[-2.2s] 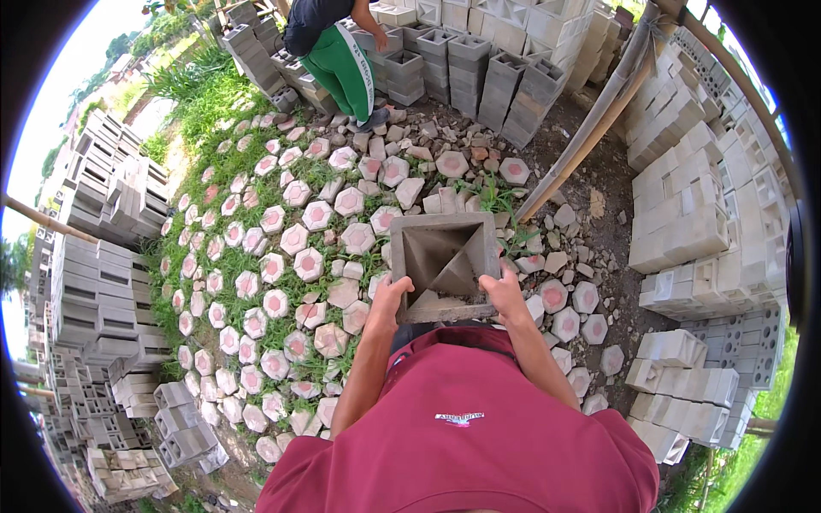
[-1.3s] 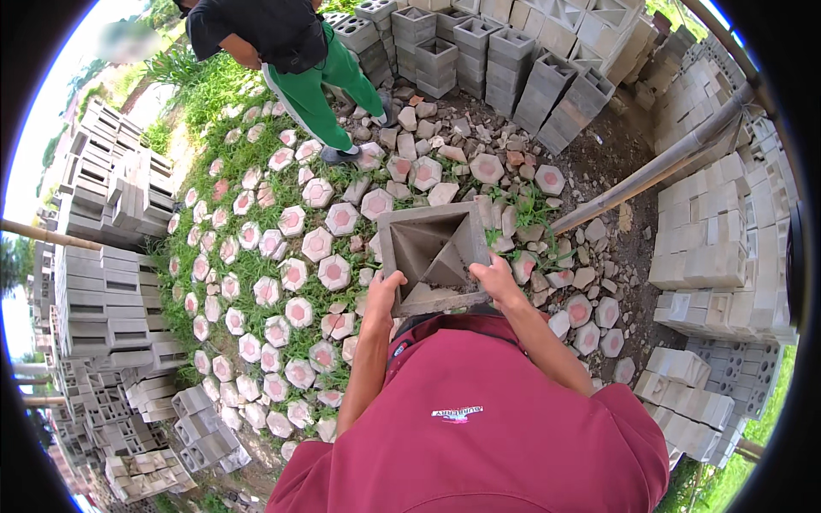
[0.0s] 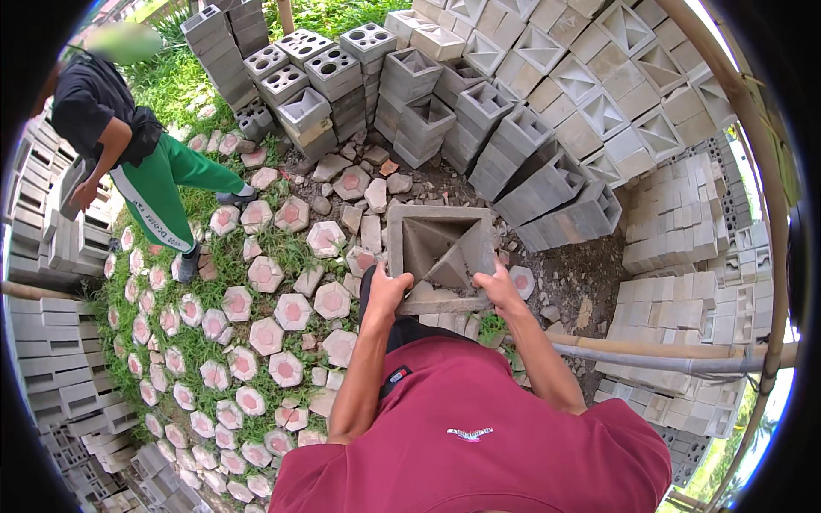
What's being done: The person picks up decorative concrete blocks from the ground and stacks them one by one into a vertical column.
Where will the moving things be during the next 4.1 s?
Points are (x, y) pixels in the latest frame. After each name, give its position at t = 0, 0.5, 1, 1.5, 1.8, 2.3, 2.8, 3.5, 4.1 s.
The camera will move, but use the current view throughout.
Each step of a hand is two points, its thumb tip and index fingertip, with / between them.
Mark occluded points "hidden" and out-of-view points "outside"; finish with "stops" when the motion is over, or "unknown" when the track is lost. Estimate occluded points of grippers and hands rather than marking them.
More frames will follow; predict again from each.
square concrete block with star pattern: (440, 256) (404, 184) (410, 143) (433, 121) (435, 112) (434, 109) stops
left hand: (409, 282)/(393, 262) (386, 209)/(380, 201) (391, 163)/(387, 159) (390, 112)/(384, 129) (421, 121)/(415, 127) (420, 117)/(418, 121) (424, 118)/(419, 121) (366, 188)/(360, 194) (357, 347)/(349, 351)
right hand: (475, 278)/(475, 257) (435, 201)/(438, 190) (433, 165)/(434, 157) (446, 142)/(447, 141) (440, 135)/(444, 137) (435, 130)/(442, 132) (436, 129)/(443, 132) (400, 156)/(402, 154) (336, 268)/(334, 265)

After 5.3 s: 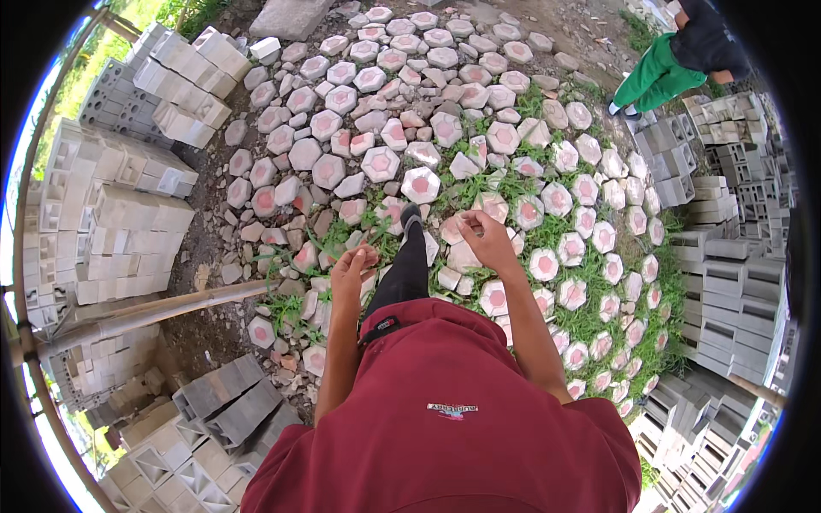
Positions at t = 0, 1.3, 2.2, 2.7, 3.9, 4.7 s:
left hand: (362, 251)/(368, 247) outside outside outside outside outside
right hand: (462, 228)/(465, 219) outside outside outside outside outside

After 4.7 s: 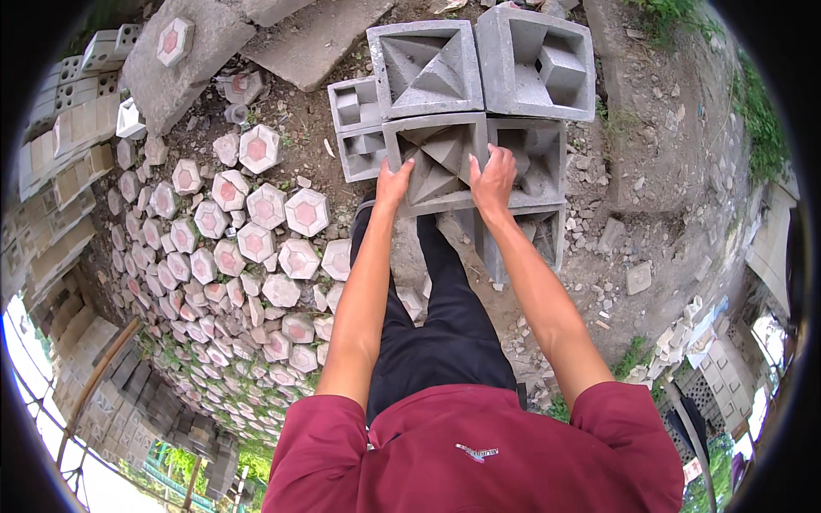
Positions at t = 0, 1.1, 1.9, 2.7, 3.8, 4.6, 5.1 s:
square concrete block with star pattern: (437, 160) (409, 268) (234, 376) (167, 426) (151, 440) (158, 450) (157, 455)
left hand: (407, 160)/(391, 156) (378, 298)/(362, 278) (234, 408)/(245, 382) (185, 448)/(194, 432) (163, 453)/(170, 444) (168, 459)/(174, 453) (165, 461)/(170, 456)
right hand: (470, 157)/(489, 143) (448, 255)/(444, 233) (225, 363)/(230, 333) (146, 417)/(147, 395) (138, 429)/(139, 422) (147, 440)/(149, 437) (148, 451)/(149, 447)

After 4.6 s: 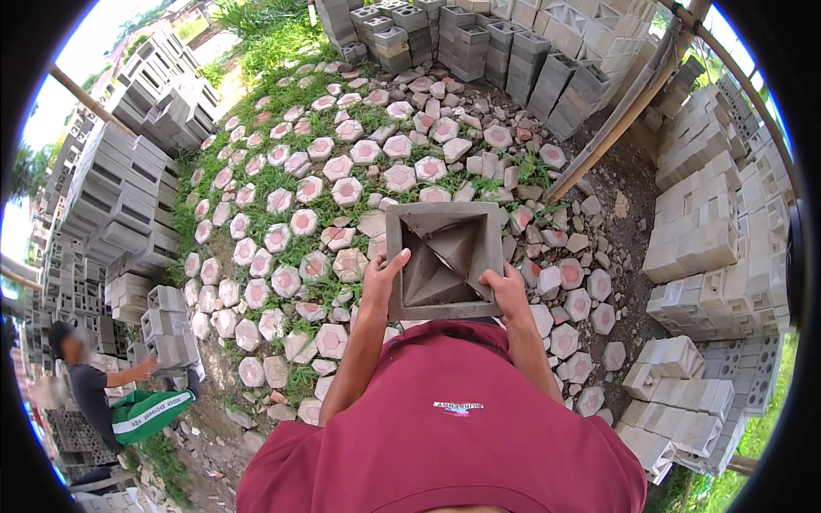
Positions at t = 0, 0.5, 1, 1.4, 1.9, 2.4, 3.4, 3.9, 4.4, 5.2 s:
square concrete block with star pattern: (444, 259) (449, 122) (428, 47) (424, 23) (438, 16) (452, 22) (471, 16) stops
left hand: (406, 253)/(398, 252) (418, 144)/(411, 154) (408, 64)/(403, 73) (410, 40)/(408, 51) (423, 34)/(420, 40) (440, 36)/(438, 39) (460, 25)/(448, 35) (468, 27)/(465, 31) (466, 24)/(465, 29) (462, 31)/(461, 39)
right hand: (484, 275)/(482, 259) (480, 144)/(478, 141) (459, 73)/(460, 73) (455, 51)/(455, 54) (458, 38)/(463, 44) (466, 41)/(470, 48) (479, 34)/(480, 38) (481, 34)/(483, 38) (478, 33)/(480, 37) (490, 38)/(487, 47)

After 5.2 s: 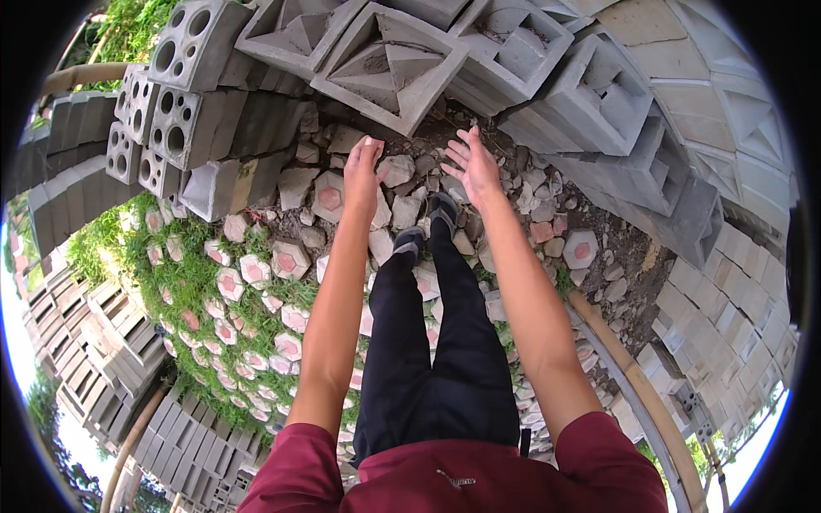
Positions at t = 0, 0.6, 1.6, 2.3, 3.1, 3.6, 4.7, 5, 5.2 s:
left hand: (367, 140)/(372, 139) (443, 273)/(442, 262) (517, 453)/(520, 444) (519, 496)/(519, 491) (501, 510)/(503, 504) outside/(510, 509) outside outside outside
right hand: (474, 130)/(460, 135) (511, 296)/(504, 285) (480, 461)/(479, 453) (483, 508)/(481, 501) outside/(487, 512) outside outside outside outside

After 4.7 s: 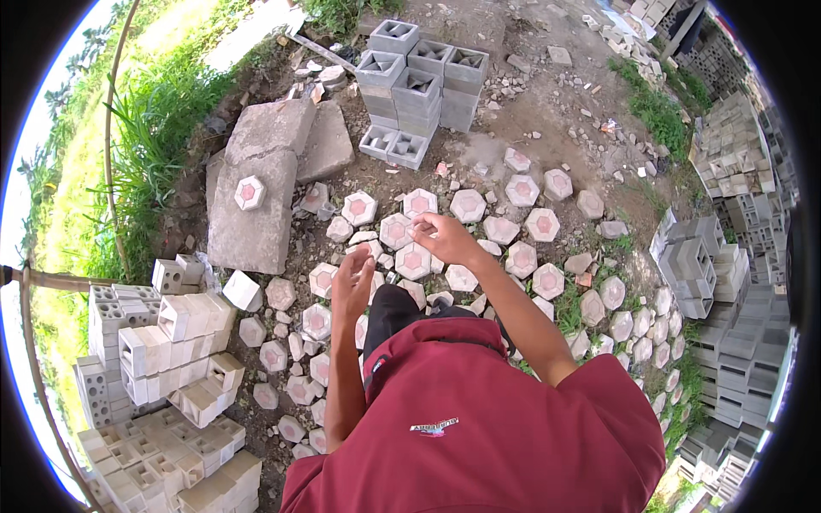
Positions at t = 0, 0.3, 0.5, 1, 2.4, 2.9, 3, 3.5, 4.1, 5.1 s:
square concrete block with star pattern: (467, 60) (467, 60) (467, 60) (467, 60) (467, 60) (467, 69) (467, 73) (468, 66) (489, 56) (493, 56)
left hand: (371, 261)/(366, 253) (399, 191)/(397, 191) (417, 119)/(419, 119) (457, 53)/(458, 57) (451, 45)/(448, 50) (464, 73)/(457, 92) (461, 74)/(456, 92) (461, 69)/(454, 84) (498, 64)/(486, 77) (513, 61)/(507, 75)
right hand: (413, 235)/(415, 226) (448, 164)/(450, 163) (497, 104)/(498, 105) (492, 51)/(492, 53) (475, 29)/(470, 31) (468, 61)/(463, 53) (465, 64)/(464, 63) (468, 55)/(469, 57) (485, 41)/(484, 43) (475, 34)/(464, 51)

